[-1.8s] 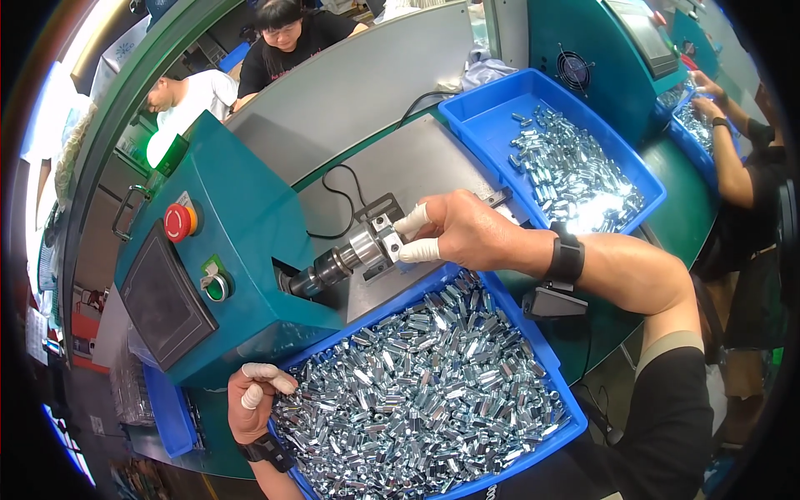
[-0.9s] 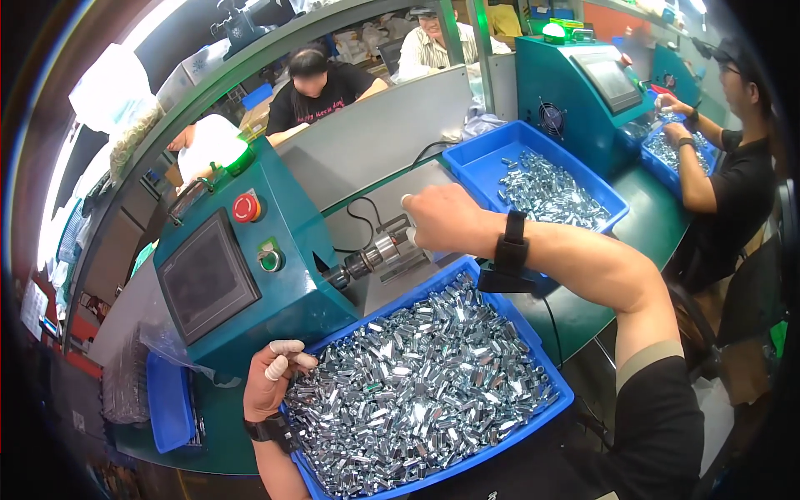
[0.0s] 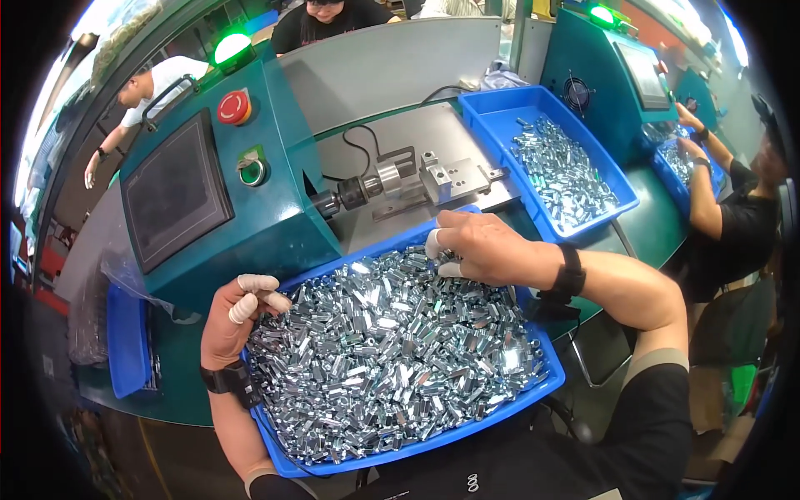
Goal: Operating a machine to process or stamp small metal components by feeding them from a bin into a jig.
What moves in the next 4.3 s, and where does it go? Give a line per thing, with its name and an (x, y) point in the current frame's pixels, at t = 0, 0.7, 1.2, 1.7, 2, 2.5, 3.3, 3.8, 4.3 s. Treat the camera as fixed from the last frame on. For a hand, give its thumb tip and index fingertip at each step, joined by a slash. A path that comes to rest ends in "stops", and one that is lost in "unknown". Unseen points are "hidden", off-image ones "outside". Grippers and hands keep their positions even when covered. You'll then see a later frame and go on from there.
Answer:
sliding metal jig block: (444, 181) (444, 181) (444, 181) (436, 184) (430, 183) (423, 185) (407, 185) (402, 187) (401, 186)
small silver hex component: (440, 256) (430, 159) (423, 168) (420, 174) (415, 176) (410, 179) (398, 179) (392, 182) (391, 181)
right hand: (444, 268)/(437, 252) (444, 158)/(439, 149) (439, 167)/(435, 161) (443, 190)/(430, 159) (437, 186)/(435, 167) (430, 189)/(429, 172) (417, 198)/(417, 179) (414, 200)/(413, 183) (413, 200)/(413, 184)

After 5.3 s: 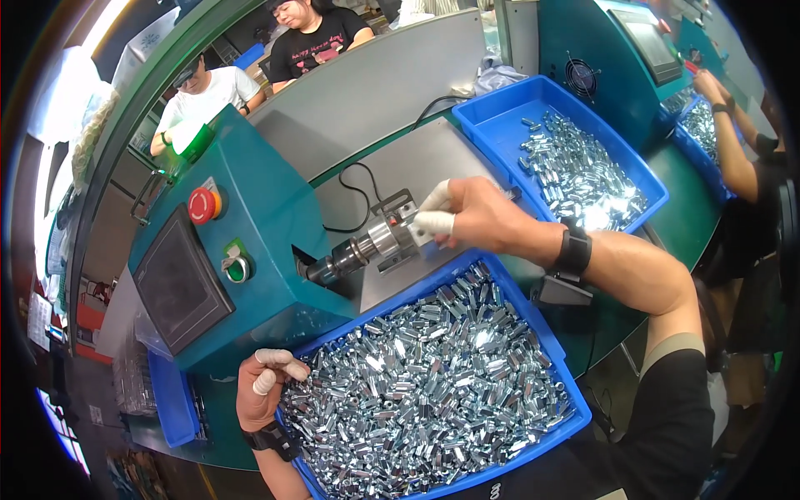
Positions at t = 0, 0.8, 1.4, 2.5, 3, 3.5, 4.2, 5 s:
sliding metal jig block: (419, 230) (444, 222) (444, 222) (444, 222) (444, 222) (439, 221) (422, 230) (413, 229)
small silver hex component: hidden hidden (448, 305) (426, 205) (422, 211) (419, 213) (407, 227) (401, 226)
right hand: (419, 227)/(424, 220) (497, 154)/(495, 128) (470, 312)/(476, 299) (442, 203)/(437, 195) (450, 222)/(449, 204) (449, 234)/(431, 199) (429, 242)/(429, 220) (422, 248)/(424, 222)

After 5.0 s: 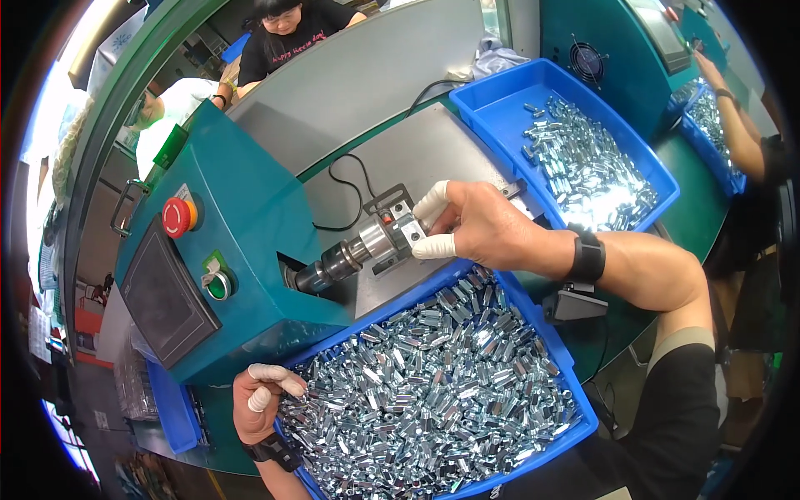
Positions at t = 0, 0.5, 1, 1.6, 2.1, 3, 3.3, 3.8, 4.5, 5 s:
sliding metal jig block: (409, 229) (401, 235) (401, 236) (420, 231) (441, 226) stops
small silver hex component: (396, 226) (388, 234) (388, 233) (408, 209) hidden hidden hidden hidden hidden hidden
small silver hex component: hidden hidden hidden hidden hidden hidden hidden (480, 341) (427, 200) (426, 204)
left hand: (263, 395)/(282, 372) (262, 393)/(279, 370) (262, 395)/(278, 370) (263, 390)/(280, 365) (264, 383)/(285, 357) (264, 381)/(286, 356) (266, 387)/(287, 361) (265, 386)/(288, 362) (269, 395)/(290, 371) (266, 393)/(286, 370)
right hand: (419, 250)/(421, 220) (412, 256)/(414, 228) (411, 257)/(411, 228) (414, 217)/(420, 214) (421, 198)/(420, 160) (503, 345)/(478, 335) (505, 348)/(489, 335) (491, 341)/(477, 329) (444, 199)/(437, 192) (446, 202)/(441, 196)

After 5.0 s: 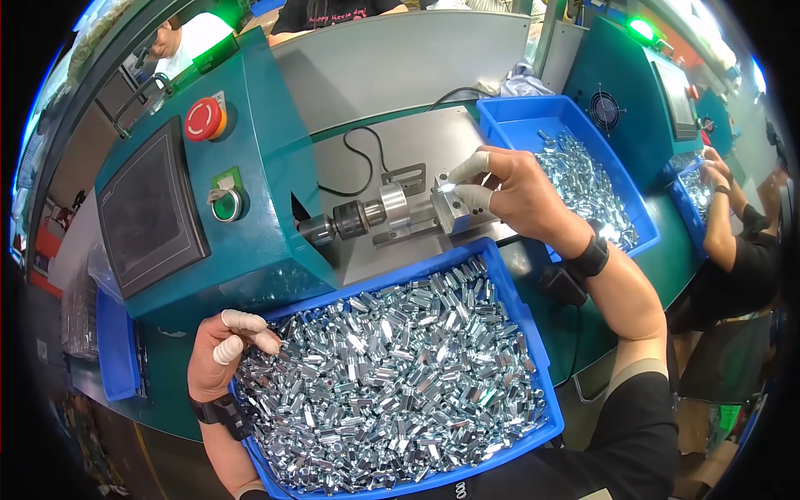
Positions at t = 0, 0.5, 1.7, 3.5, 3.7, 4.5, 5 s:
sliding metal jig block: (458, 206) (458, 206) (426, 211) (414, 211) (416, 210) (460, 208) (460, 208)
small silver hex component: (444, 187) (438, 192) (411, 204) (399, 206) (402, 204) hidden hidden
right hand: (463, 190)/(459, 184) (469, 209)/(460, 188) (441, 229)/(433, 200) (432, 232)/(418, 203) (433, 225)/(419, 203) (514, 155)/(509, 125) (476, 298)/(487, 277)

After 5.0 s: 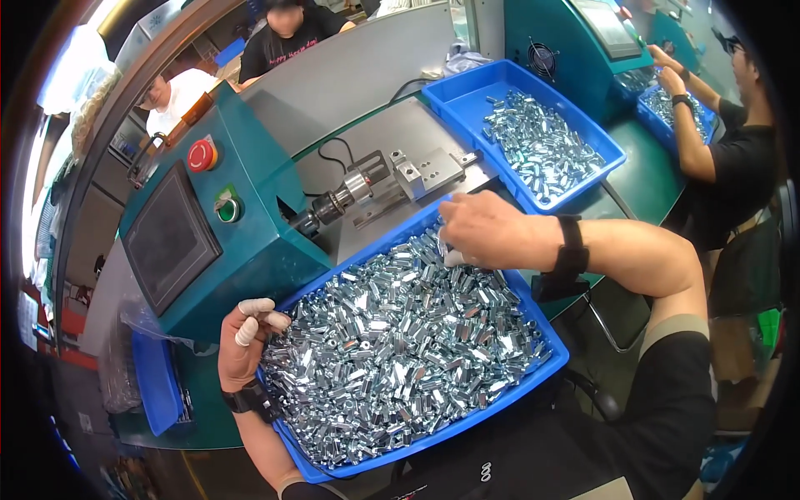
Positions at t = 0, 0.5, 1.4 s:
small silver hex component: (444, 249) (404, 166) (399, 163)
right hand: (454, 254)/(459, 233) (426, 178)/(420, 166) (415, 162)/(408, 154)

